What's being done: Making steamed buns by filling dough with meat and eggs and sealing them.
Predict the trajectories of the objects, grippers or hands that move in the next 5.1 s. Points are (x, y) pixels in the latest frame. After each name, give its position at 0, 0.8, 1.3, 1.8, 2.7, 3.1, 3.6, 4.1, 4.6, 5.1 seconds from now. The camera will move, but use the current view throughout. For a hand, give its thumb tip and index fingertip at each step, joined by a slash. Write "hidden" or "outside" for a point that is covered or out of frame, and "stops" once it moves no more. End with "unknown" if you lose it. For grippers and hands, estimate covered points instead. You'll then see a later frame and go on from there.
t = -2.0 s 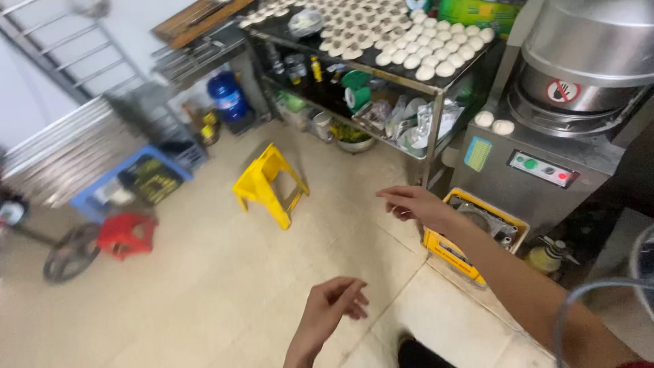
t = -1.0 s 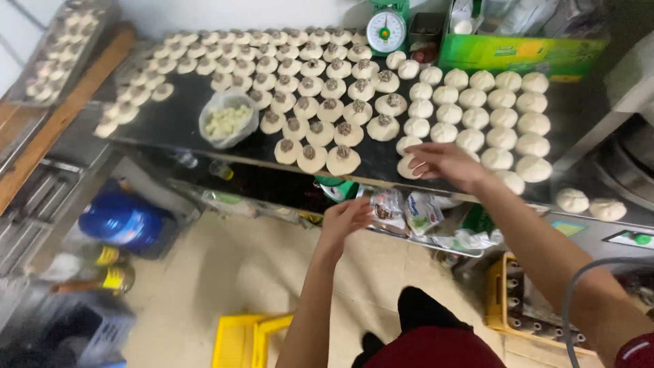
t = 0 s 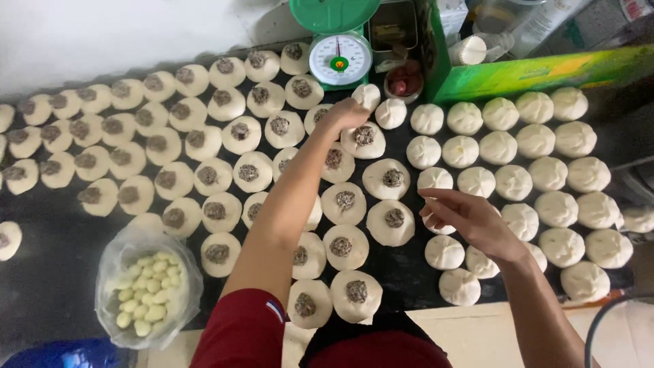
meat-filled dough bun: (364, 140) (382, 140) (197, 298) outside outside (65, 360) (73, 361) outside outside (101, 363)
peeled quail egg: hidden hidden hidden hidden (151, 328) (170, 298) (174, 309) hidden hidden hidden
left hand: (367, 109)/(358, 115) (390, 150)/(400, 128) (216, 248)/(235, 236) outside/(126, 360) (168, 326)/(181, 301) (151, 307)/(170, 284) (172, 312)/(173, 285) (198, 315)/(211, 301) (201, 322)/(219, 302) (194, 318)/(214, 288)
right hand: (434, 205)/(420, 193) (428, 225)/(420, 211) (291, 245)/(289, 235) (211, 328)/(204, 320) (160, 337)/(155, 318) (191, 323)/(165, 315) (208, 309)/(207, 289) (206, 325)/(200, 313) (201, 330)/(196, 321) (206, 332)/(203, 320)

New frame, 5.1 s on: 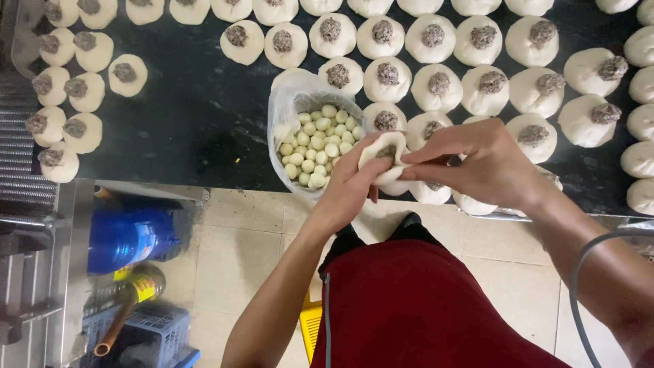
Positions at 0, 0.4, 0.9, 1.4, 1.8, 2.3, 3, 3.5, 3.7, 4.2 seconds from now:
meat-filled dough bun: (387, 160) (395, 176) (395, 163) (381, 166) (428, 143) (550, 148) outside outside outside (572, 31)
meat-filled dough bun: (595, 72) (595, 72) (595, 72) (595, 72) (595, 72) (595, 72) (595, 72) (599, 70) (617, 69) (426, 105)
left hand: (384, 160)/(392, 137) (381, 175)/(404, 156) (388, 159)/(397, 136) (344, 128)/(402, 142) (406, 124)/(434, 129) (484, 100)/(509, 111) (618, 70)/(572, 41) (597, 88)/(602, 43) (599, 90)/(616, 51) (397, 90)/(415, 80)
right hand: (414, 173)/(408, 161) (418, 178)/(405, 149) (418, 170)/(409, 155) (412, 182)/(395, 167) (429, 178)/(438, 135) (519, 174)/(519, 165) outside outside outside (571, 32)/(575, 25)

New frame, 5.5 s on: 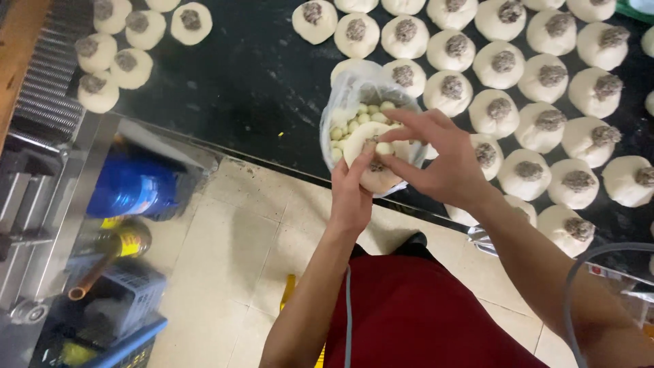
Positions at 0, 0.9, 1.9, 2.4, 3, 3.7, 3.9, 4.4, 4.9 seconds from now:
meat-filled dough bun: (375, 156) (429, 142) (451, 163) (462, 153) (477, 175) (464, 165) (462, 167) (495, 157) outside
peeled quail egg: (384, 148) (416, 142) (447, 157) hidden hidden hidden hidden hidden hidden
left hand: (366, 149)/(372, 134) (412, 142)/(413, 124) (451, 160)/(455, 142) (449, 153)/(454, 128) (451, 162)/(481, 147) (445, 170)/(470, 144) (423, 136)/(457, 143) (494, 152)/(491, 144) outside/(641, 157)
right hand: (385, 161)/(387, 114) (454, 163)/(457, 136) (474, 178)/(474, 161) (481, 172)/(480, 156) (487, 181)/(480, 163) (473, 185)/(468, 173) (477, 195)/(468, 176) (497, 186)/(502, 164) (639, 250)/(640, 247)

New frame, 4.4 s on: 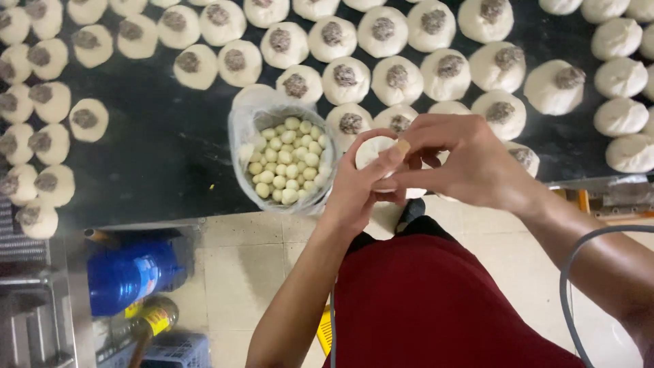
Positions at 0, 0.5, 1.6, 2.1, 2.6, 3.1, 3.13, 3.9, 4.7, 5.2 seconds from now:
meat-filled dough bun: (377, 158) (528, 169) (551, 40) hidden hidden hidden hidden (573, 43) stops
meat-filled dough bun: (554, 87) (554, 87) (496, 101) (293, 225) (288, 205) (295, 181) (294, 180) (329, 183) (344, 182) (351, 170)
peeled quail egg: hidden hidden hidden hidden (294, 149) (292, 176) (292, 175) (329, 173) hidden hidden
left hand: (385, 148)/(388, 135) (555, 86)/(540, 79) (520, 104)/(511, 85) (270, 217)/(282, 201) (250, 204)/(271, 182) (286, 180)/(285, 162) (286, 179)/(286, 161) (331, 175)/(324, 152) (351, 177)/(351, 157) (334, 170)/(342, 151)
right hand: (397, 180)/(393, 158) (561, 173)/(564, 167) (550, 32)/(556, 19) (306, 146)/(296, 139) (302, 160)/(301, 145) (332, 187)/(308, 166) (335, 187)/(310, 168) (366, 170)/(349, 143) (378, 181)/(369, 168) (378, 175)/(371, 163)

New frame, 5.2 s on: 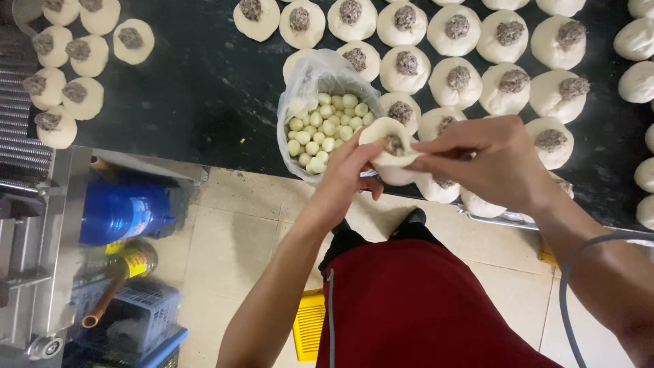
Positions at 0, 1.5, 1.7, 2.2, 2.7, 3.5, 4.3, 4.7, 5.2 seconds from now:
meat-filled dough bun: (392, 151) (384, 150) (397, 147) (514, 179) outside outside stops
meat-filled dough bun: (549, 143) (549, 143) (549, 143) (549, 143) (549, 143) (570, 163) (533, 134) (332, 181) (360, 156)
left hand: (376, 147)/(386, 131) (351, 123)/(391, 123) (402, 137)/(409, 118) (488, 118)/(497, 133) (565, 141)/(545, 140) (564, 186)/(574, 147) (512, 106)/(530, 102) (303, 179)/(324, 160) (362, 151)/(365, 145)
right hand: (421, 162)/(417, 148) (399, 187)/(389, 127) (409, 175)/(409, 143) (535, 188)/(534, 182) outside (623, 167)/(623, 137) (612, 110)/(548, 117) (399, 151)/(388, 140) (405, 148)/(403, 123)

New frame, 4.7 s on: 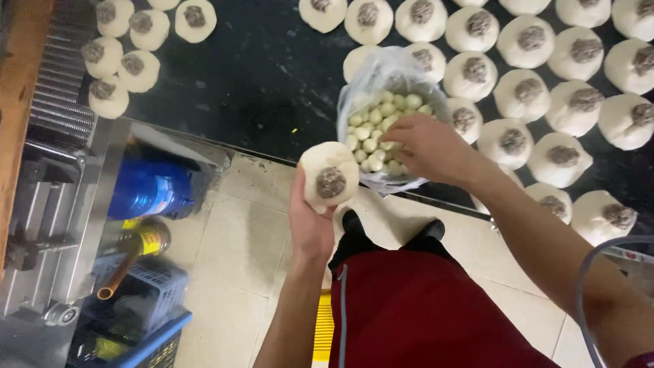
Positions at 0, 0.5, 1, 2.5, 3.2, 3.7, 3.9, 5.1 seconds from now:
meat-filled dough bun: (328, 176) (358, 155) (401, 148) (423, 160) (439, 170) (447, 172) (447, 179) (438, 162)
peeled quail egg: hidden (395, 132) (414, 147) (441, 154) hidden hidden hidden hidden
left hand: (298, 170)/(321, 155) (357, 150)/(362, 144) (405, 152)/(403, 136) (443, 161)/(439, 143) (445, 169)/(457, 144) (452, 158)/(464, 144) (445, 160)/(467, 147) (414, 126)/(456, 144)
right hand: (395, 153)/(385, 141) (398, 151)/(399, 126) (415, 159)/(412, 131) (475, 174)/(473, 158) (469, 175)/(465, 148) (479, 186)/(479, 172) (477, 177)/(475, 153) (450, 200)/(460, 133)

